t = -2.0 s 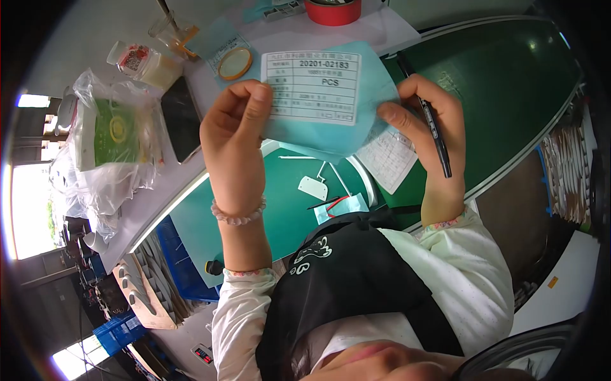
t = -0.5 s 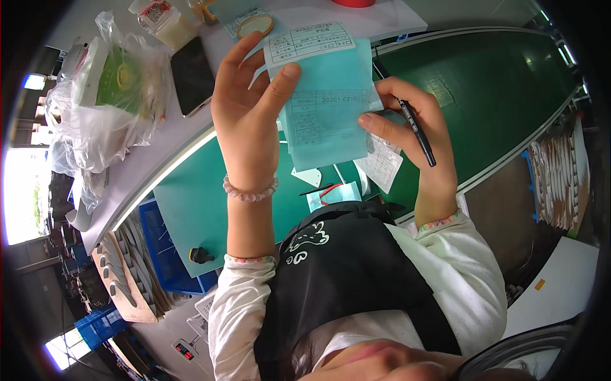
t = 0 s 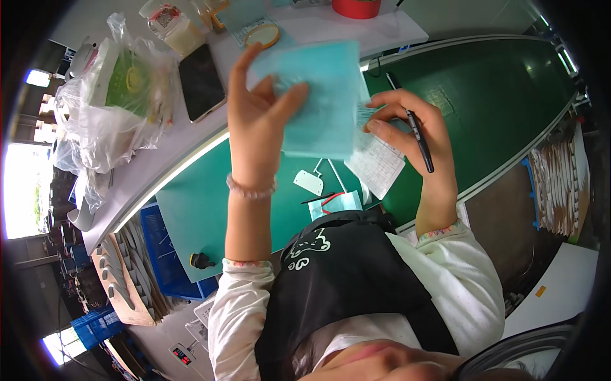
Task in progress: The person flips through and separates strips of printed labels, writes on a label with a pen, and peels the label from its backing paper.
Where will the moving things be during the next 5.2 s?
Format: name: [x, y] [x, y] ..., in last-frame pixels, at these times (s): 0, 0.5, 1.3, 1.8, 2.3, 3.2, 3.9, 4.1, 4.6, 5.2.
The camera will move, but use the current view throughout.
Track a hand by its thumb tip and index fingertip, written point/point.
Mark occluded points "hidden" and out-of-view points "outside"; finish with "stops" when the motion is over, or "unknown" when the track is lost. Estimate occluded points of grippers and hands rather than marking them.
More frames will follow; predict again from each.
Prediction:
black marker pen: [413, 124] [451, 118] [427, 126] [415, 136] [440, 133] [397, 128] [408, 128] [407, 122] [398, 121] [427, 109]
blue label strip 20201-02183: [313, 99] [300, 19] [303, 33] [303, 33] [303, 33] hidden hidden hidden hidden hidden
white printed paper slips: [375, 162] [403, 141] [352, 124] [322, 126] [316, 16] hidden hidden hidden hidden hidden
blue label strip 20201-02220: [367, 112] [395, 96] [372, 143] [372, 144] [399, 136] [325, 185] [334, 177] [321, 172] [307, 165] [334, 148]
left hand: [304, 90]/[263, 49] [290, 1]/outside [325, 141]/[319, 117] [300, 123]/[308, 117] [302, 5]/outside [304, 129]/[302, 121] [330, 180]/[321, 144] [314, 172]/[310, 141] [293, 167]/[299, 150] [274, 175]/[289, 160]
right hand: [372, 128]/[371, 106] [423, 107]/[416, 94] [387, 126]/[393, 96] [379, 128]/[382, 117] [410, 120]/[409, 113] [352, 125]/[377, 104] [366, 115]/[393, 109] [368, 109]/[394, 102] [362, 111]/[385, 105] [395, 92]/[416, 91]

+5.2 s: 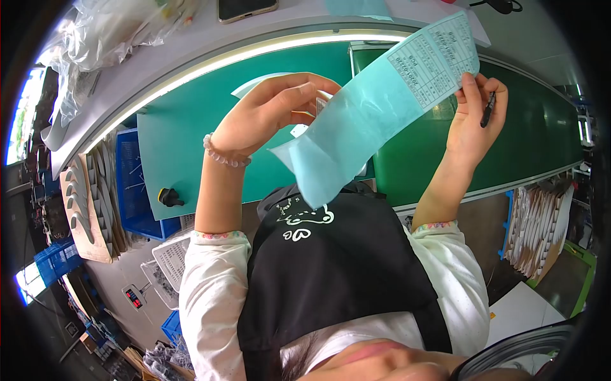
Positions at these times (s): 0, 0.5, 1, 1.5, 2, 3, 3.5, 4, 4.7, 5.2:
black marker pen: [490, 105] [478, 80] [463, 56] hidden hidden hidden [420, 123] [342, 181] [413, 137] [432, 94]
blue label strip 20201-02220: [380, 103] [422, 132] [470, 138] [449, 140] [442, 135] [414, 120] [315, 107] [239, 137] [284, 64] [278, 50]
left hand: [320, 104]/[335, 95] [336, 140]/[349, 138] [402, 162]/[401, 92] [432, 148]/[428, 139] [428, 144]/[424, 135] [389, 128]/[386, 124] [273, 149]/[293, 143] [206, 211]/[220, 128] [199, 105]/[218, 64] [239, 64]/[265, 42]
right hand: [467, 75]/[483, 84] [524, 123]/[520, 123] [476, 80]/[483, 79] [474, 79]/[480, 73] [472, 82]/[475, 74] [453, 82]/[452, 71] [388, 97]/[414, 94] [291, 146]/[345, 151] [375, 107]/[412, 113] [399, 70]/[431, 73]

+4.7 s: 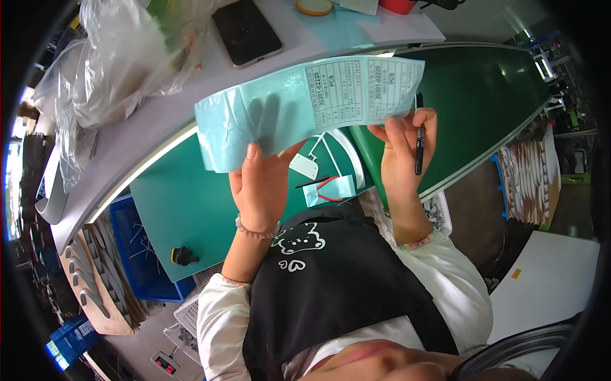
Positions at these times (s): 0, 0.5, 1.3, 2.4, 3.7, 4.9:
black marker pen: [420, 135] [420, 99] [384, 150] outside outside [61, 134]
blue label strip 20201-02220: [307, 100] [292, 90] [304, 152] outside outside outside
blue label strip 20201-02219: hidden hidden [69, 124] [69, 124] [44, 151] [34, 193]
single white printed label: hidden hidden [66, 172] hidden hidden [70, 147]
left hand: [250, 145]/[256, 106] [277, 104]/[290, 83] [282, 205]/[256, 143] [54, 127]/[45, 134] [41, 150]/[42, 148] unknown
right hand: [388, 121]/[413, 118] [392, 87]/[414, 82] [325, 178]/[372, 153] outside outside [61, 149]/[60, 134]

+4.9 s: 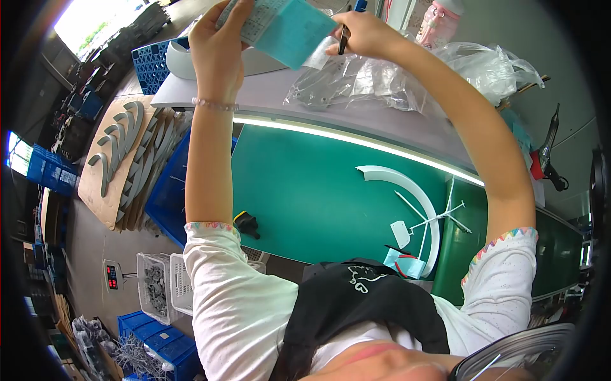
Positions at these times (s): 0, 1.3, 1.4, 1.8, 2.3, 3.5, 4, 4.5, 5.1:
black marker pen: [344, 38] [449, 110] [400, 63] [347, 46] [356, 44] [529, 204] [533, 219] [542, 204] [546, 205]
blue label strip 20201-02219: [282, 27] [406, 147] [378, 109] [354, 88] [352, 82] [492, 214] [502, 202] [519, 191] [523, 199]
single white printed label: [320, 52] hidden hidden [325, 40] [288, 39] [265, 85] hidden hidden hidden
left hand: [243, 4]/[248, 2] [316, 48]/[318, 38] [313, 46]/[317, 36] [308, 42]/[313, 35] [270, 38]/[265, 26] [244, 95]/[235, 72] [503, 217]/[499, 196] [523, 181]/[519, 166] [522, 198]/[530, 191]
right hand: [331, 45]/[337, 35] [412, 105]/[441, 107] [366, 64]/[394, 59] [345, 53]/[346, 39] [339, 41]/[354, 31] [513, 184]/[524, 197] [523, 201]/[531, 213] [531, 193]/[538, 200] [534, 195]/[543, 203]

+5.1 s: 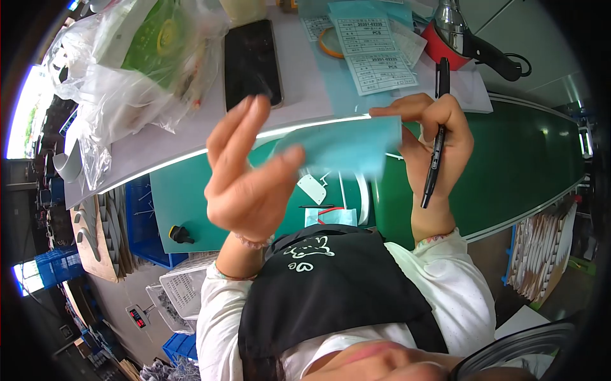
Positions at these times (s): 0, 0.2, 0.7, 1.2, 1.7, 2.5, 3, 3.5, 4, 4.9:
black marker pen: [439, 135] [449, 141] [434, 170] [408, 179] [476, 130] [474, 98] [439, 145] [407, 174] [419, 179] [437, 209]
blue label strip 20201-02219: [339, 148] [350, 150] [331, 179] [319, 167] [371, 127] [395, 184] [306, 197] [327, 191] [320, 222] [325, 184]
left hand: [305, 160]/[302, 145] [320, 208]/[323, 203] [292, 193]/[299, 185] [315, 195]/[276, 138] [296, 187]/[259, 133] [287, 190]/[282, 194] [288, 210]/[278, 214] [295, 214]/[287, 159] [313, 241]/[276, 190] [326, 221]/[318, 194]
right hand: [381, 123]/[425, 134] [391, 139]/[434, 143] [367, 198]/[402, 182] [352, 205]/[355, 189] [461, 92]/[454, 97] [519, 162]/[502, 141] [415, 178]/[428, 134] [351, 196]/[398, 174] [359, 186]/[399, 192] [383, 185]/[406, 205]

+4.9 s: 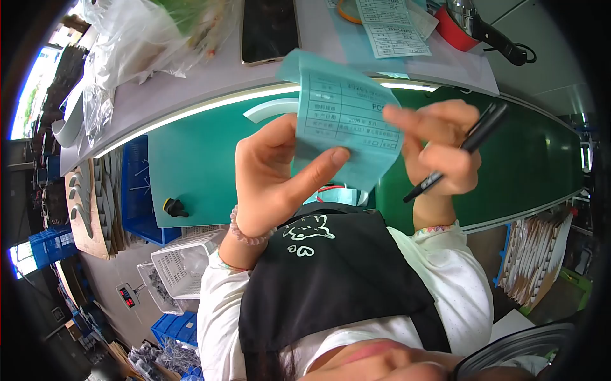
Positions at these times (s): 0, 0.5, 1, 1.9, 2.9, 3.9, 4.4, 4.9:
black marker pen: [458, 152] [457, 114] [468, 124] [477, 124] [457, 133] [470, 148] [450, 75] [465, 119]
blue label strip 20201-02219: [346, 119] [373, 109] [399, 94] [439, 163] [387, 114] [392, 125] [403, 112] [389, 131]
left hand: [344, 158]/[337, 129] [347, 161]/[342, 140] [361, 147]/[342, 131] [351, 137]/[336, 138] [332, 116]/[345, 111] [313, 109]/[316, 91] [352, 132]/[342, 87] [357, 143]/[361, 133]
right hand: [403, 128]/[428, 146] [420, 99]/[449, 109] [414, 106]/[466, 115] [466, 155]/[459, 136] [434, 115]/[446, 128] [434, 107]/[460, 131] [414, 105]/[437, 107] [459, 129]/[453, 109]

